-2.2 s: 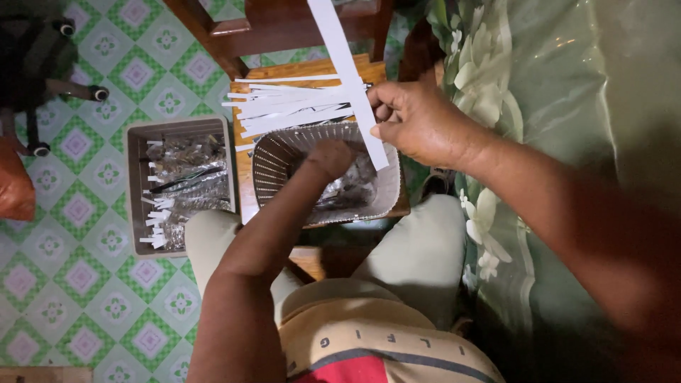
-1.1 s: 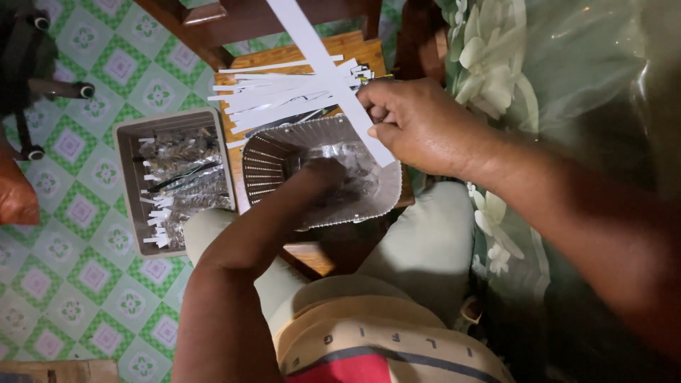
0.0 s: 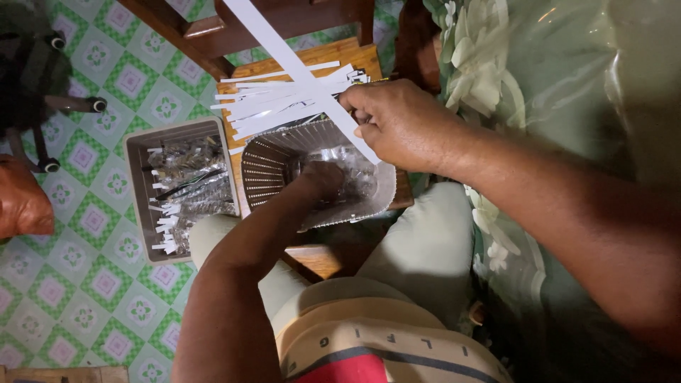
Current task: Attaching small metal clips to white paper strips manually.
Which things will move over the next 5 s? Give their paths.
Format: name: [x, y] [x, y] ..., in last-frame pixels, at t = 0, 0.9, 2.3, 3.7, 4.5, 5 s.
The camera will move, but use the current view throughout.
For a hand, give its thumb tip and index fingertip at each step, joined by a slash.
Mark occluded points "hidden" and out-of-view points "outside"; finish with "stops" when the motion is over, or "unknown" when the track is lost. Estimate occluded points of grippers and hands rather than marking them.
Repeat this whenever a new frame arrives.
long white paper strip: [303, 79] [313, 81] [316, 83] [312, 85] [320, 23] [329, 0]
small clear plastic packet: hidden hidden hidden hidden [275, 185] [295, 198]
left hand: [334, 175]/[332, 173] [336, 162]/[331, 149] [252, 186]/[253, 193] [353, 171]/[358, 167] [279, 177]/[278, 174] [288, 195]/[293, 196]
right hand: [361, 126]/[346, 118] [360, 131]/[344, 113] [354, 133]/[343, 122] [364, 131]/[348, 122] [360, 120]/[348, 86] [357, 103]/[351, 50]

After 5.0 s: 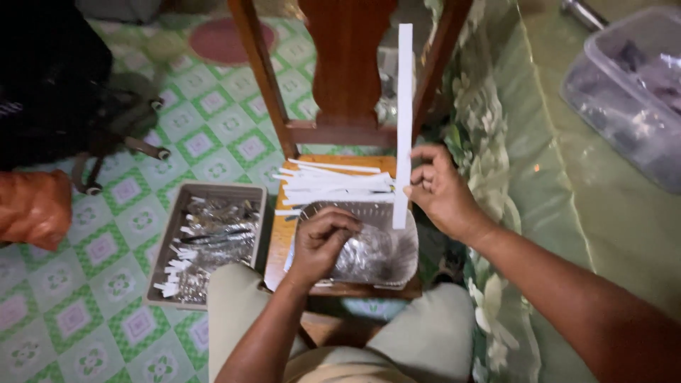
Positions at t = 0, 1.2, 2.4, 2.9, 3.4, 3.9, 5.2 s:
long white paper strip: [404, 128] [340, 176] [380, 97] [353, 128] [363, 134] [372, 141] [369, 134]
small clear plastic packet: [356, 233] [370, 246] [380, 234] [383, 245] [385, 248] [377, 249] [379, 238]
left hand: [351, 230]/[357, 230] [356, 243]/[373, 238] [375, 236]/[373, 230] [379, 239]/[376, 234] [379, 241]/[372, 238] [381, 237]/[372, 243] [372, 227]/[368, 229]
right hand: [405, 187]/[410, 155] [375, 233]/[375, 238] [381, 206]/[384, 181] [377, 213]/[376, 192] [378, 213]/[377, 195] [379, 211]/[380, 192] [379, 219]/[378, 211]

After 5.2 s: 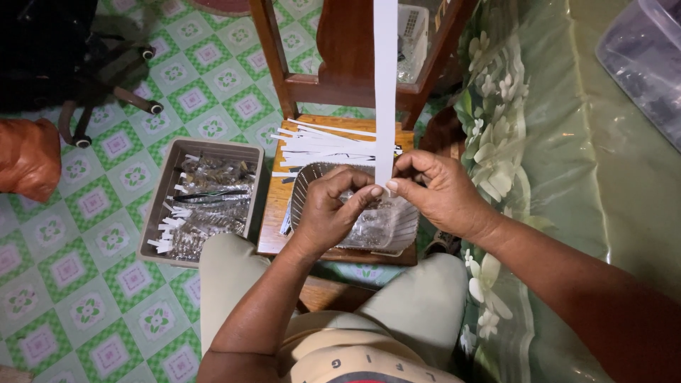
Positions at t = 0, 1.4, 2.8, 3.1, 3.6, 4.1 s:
long white paper strip: [385, 85] [361, 90] [363, 81] [346, 86] [292, 95] [323, 91]
small blue and metal stapler: [286, 220] [286, 220] [278, 150] [335, 182] [352, 194] [356, 197]
left hand: [381, 189]/[376, 191] [375, 188]/[372, 192] [285, 165]/[279, 141] [343, 202]/[333, 172] [360, 206]/[348, 176] [370, 207]/[354, 183]

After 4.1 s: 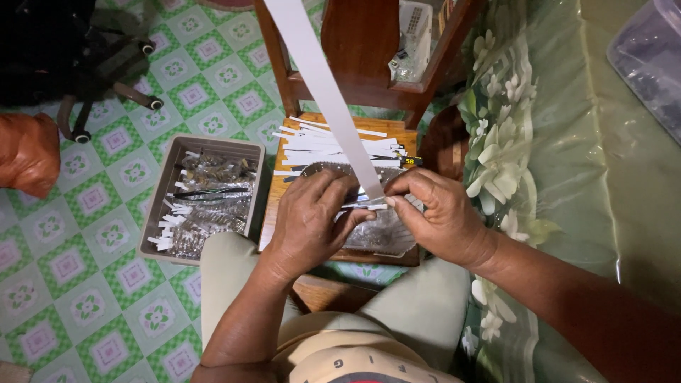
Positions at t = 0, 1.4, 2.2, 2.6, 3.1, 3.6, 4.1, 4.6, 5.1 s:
long white paper strip: [327, 94] [341, 105] [334, 100] [335, 101] [323, 104] [355, 101] [375, 114] [378, 120] [388, 116]
small blue and metal stapler: [360, 202] [360, 209] [362, 208] [361, 203] [367, 207] [314, 173] [282, 208] hidden hidden
small clear plastic packet: [385, 206] [387, 213] [388, 211] [389, 210] [392, 211] [396, 208] [396, 197] [399, 190] [410, 179]
left hand: [374, 214]/[357, 188] [373, 221]/[361, 200] [375, 217]/[361, 201] [373, 214]/[359, 198] [377, 220]/[366, 200] [330, 185]/[315, 167] [291, 209]/[282, 210] [276, 204]/[282, 209] [349, 184]/[351, 186]
right hand: [394, 195]/[389, 192] [376, 223]/[374, 191] [383, 220]/[386, 203] [390, 199]/[383, 187] [390, 196]/[385, 194] [403, 187]/[395, 185] [407, 177]/[400, 174] [404, 169]/[404, 170] [418, 159]/[416, 159]

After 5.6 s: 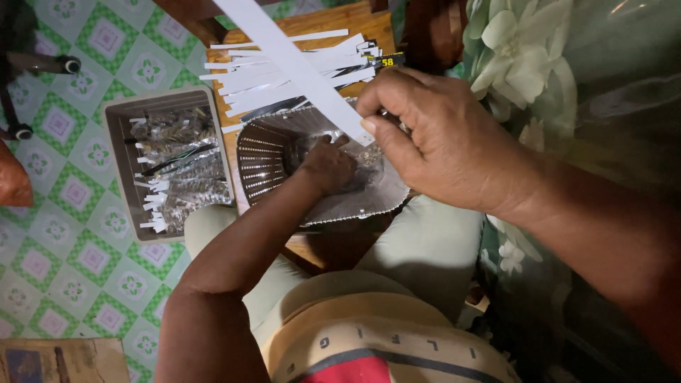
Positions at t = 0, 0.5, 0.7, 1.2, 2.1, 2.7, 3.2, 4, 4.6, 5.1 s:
long white paper strip: [281, 53] [273, 55] [274, 52] [274, 48] [252, 9] [204, 21] [214, 2] [186, 18] [180, 32] outside
small clear plastic packet: [369, 154] [369, 157] [368, 157] [357, 161] [357, 151] hidden hidden hidden hidden hidden
small clear plastic packet: hidden hidden hidden [335, 156] [328, 162] [330, 164] [318, 153] [333, 175] [334, 175] [324, 173]
left hand: [345, 181]/[346, 171] [344, 172]/[341, 170] [353, 161]/[354, 155] [333, 153]/[327, 154] [301, 165]/[310, 151] [305, 163]/[312, 155] [267, 203]/[202, 145] [318, 191]/[309, 160] [341, 177]/[331, 172] [282, 205]/[212, 154]
right hand: [375, 119]/[370, 115] [377, 120]/[368, 115] [378, 120]/[366, 114] [370, 121]/[364, 116] [379, 119]/[343, 132] [348, 182]/[334, 157] [347, 149]/[352, 148] [345, 157]/[350, 161] [339, 166]/[346, 173] [348, 144]/[344, 151]

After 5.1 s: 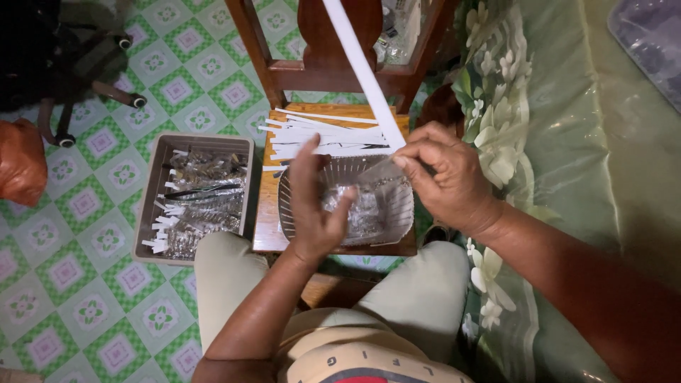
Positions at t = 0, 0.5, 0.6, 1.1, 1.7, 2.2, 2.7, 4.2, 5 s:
long white paper strip: [362, 66] [359, 68] [353, 69] [320, 78] [334, 79] [320, 81] [314, 78] [318, 79] [323, 75]
small clear plastic packet: hidden hidden [394, 181] [390, 185] [387, 184] [381, 184] [382, 184] [382, 188] [386, 184]
left hand: [349, 185]/[320, 142] [364, 186]/[362, 160] [376, 186]/[373, 165] [371, 175]/[369, 166] [376, 166]/[370, 164] [382, 172]/[372, 173] [383, 171]/[370, 174] [384, 169]/[371, 171] [280, 168]/[282, 173]
right hand: [399, 156]/[395, 161] [397, 157]/[392, 158] [395, 161]/[389, 162] [395, 167]/[376, 149] [396, 166]/[380, 134] [390, 173]/[378, 142] [385, 177]/[382, 166] [391, 175]/[386, 170] [394, 167]/[389, 162]

